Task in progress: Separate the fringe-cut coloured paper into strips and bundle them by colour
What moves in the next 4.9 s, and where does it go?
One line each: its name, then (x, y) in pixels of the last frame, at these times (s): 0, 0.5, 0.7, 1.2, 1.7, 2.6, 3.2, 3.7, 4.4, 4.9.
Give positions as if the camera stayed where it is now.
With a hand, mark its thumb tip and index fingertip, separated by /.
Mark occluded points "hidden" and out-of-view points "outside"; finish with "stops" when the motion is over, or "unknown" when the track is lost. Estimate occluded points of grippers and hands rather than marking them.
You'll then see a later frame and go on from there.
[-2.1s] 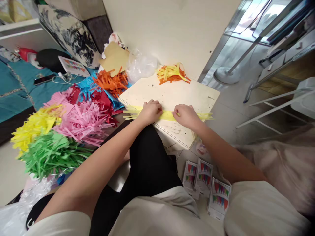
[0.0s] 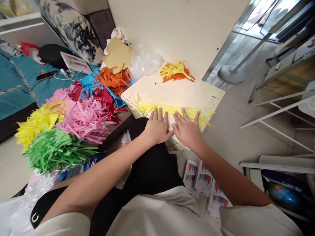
left hand: (172, 129)/(166, 112) (161, 116)/(160, 116) (160, 110)/(160, 114) (164, 113)/(163, 116) (165, 112)/(165, 112) (162, 108)/(159, 112) (162, 107)/(159, 111) (160, 107)/(163, 104) (172, 123)/(172, 111) (166, 113)/(166, 116)
right hand: (174, 123)/(170, 114) (176, 118)/(169, 117) (177, 116)/(171, 117) (178, 115)/(171, 117) (175, 112)/(174, 113) (176, 110)/(179, 114) (178, 110)/(179, 114) (178, 110)/(178, 109) (176, 118)/(171, 109) (177, 114)/(174, 113)

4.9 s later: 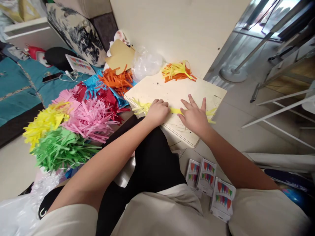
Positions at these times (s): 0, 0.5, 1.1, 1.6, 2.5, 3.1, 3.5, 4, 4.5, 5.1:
left hand: (168, 112)/(168, 116) (167, 109)/(169, 112) (165, 110)/(166, 114) (166, 109)/(164, 112) (165, 109)/(163, 111) (179, 124)/(176, 114) (177, 125)/(174, 112) (168, 110)/(168, 113) stops

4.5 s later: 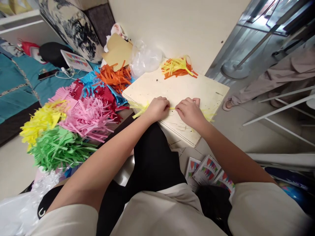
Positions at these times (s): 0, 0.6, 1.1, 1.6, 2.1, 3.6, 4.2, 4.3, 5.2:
yellow fringed paper tassel: (172, 108) (173, 109) (172, 109) (172, 110) (168, 109) (116, 135) (66, 144) (70, 142) (84, 138)
left hand: (167, 108)/(169, 109) (168, 107)/(168, 110) (165, 107)/(164, 108) (165, 108)/(163, 109) (158, 108)/(160, 108) (117, 141)/(113, 146) (41, 137)/(70, 133) (48, 131)/(72, 130) (66, 132)/(77, 129)
right hand: (177, 108)/(174, 113) (177, 109)/(176, 112) (176, 108)/(179, 111) (179, 109)/(180, 110) (179, 113)/(174, 114) (119, 135)/(130, 133) (49, 138)/(76, 132) (56, 133)/(80, 128) (68, 134)/(84, 117)

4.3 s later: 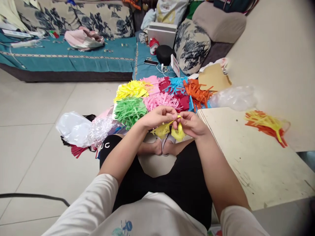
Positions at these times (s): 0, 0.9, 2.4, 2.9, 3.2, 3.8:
yellow fringed paper tassel: (174, 128) (176, 130) (176, 130) (175, 135) (177, 140) (175, 143)
left hand: (183, 118)/(175, 120) (178, 122)/(172, 119) (181, 126)/(176, 124) (183, 128)/(177, 127) (179, 129)/(177, 129) (179, 134)/(178, 131)
right hand: (179, 120)/(179, 122) (177, 123)/(181, 115) (174, 119)/(181, 120) (176, 120)/(181, 119) (180, 126)/(182, 123) (182, 130)/(185, 127)

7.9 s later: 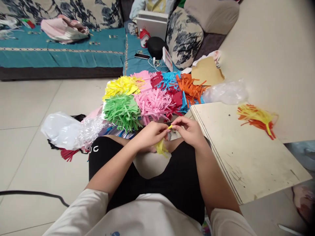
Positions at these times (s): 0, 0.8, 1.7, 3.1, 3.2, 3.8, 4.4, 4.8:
yellow fringed paper tassel: (163, 142) (161, 142) (165, 132) (264, 116) stops
left hand: (172, 131)/(167, 138) (169, 130)/(169, 129) (167, 129)/(166, 130) (157, 235)/(196, 220) (172, 192)/(176, 200) (162, 129)/(156, 129) (169, 135)/(170, 137) (163, 123)/(165, 124)
right hand: (169, 126)/(171, 126) (169, 126)/(171, 126) (172, 123)/(173, 123) (180, 115)/(181, 117) (166, 115)/(172, 118) (173, 107)/(180, 106) (167, 111)/(170, 113) (169, 109)/(174, 112)

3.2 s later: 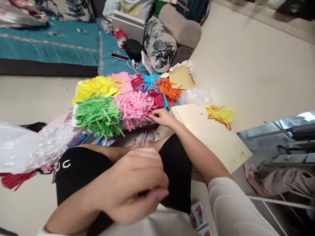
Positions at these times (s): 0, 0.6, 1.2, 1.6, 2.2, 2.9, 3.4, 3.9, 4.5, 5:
left hand: (164, 191)/(169, 198) (146, 131)/(140, 131) (153, 136)/(154, 138) (147, 124)/(148, 125) (125, 114)/(129, 114) (124, 114)/(126, 114) (127, 116)/(128, 115) (129, 113)/(131, 114) unknown
right hand: (149, 117)/(156, 119) (155, 108)/(162, 107) (150, 113)/(153, 114) (152, 110)/(157, 113) (152, 111)/(155, 113) (155, 110)/(158, 112) (151, 112)/(157, 115) (151, 112)/(156, 115) (150, 116)/(155, 117) (151, 115)/(154, 117)

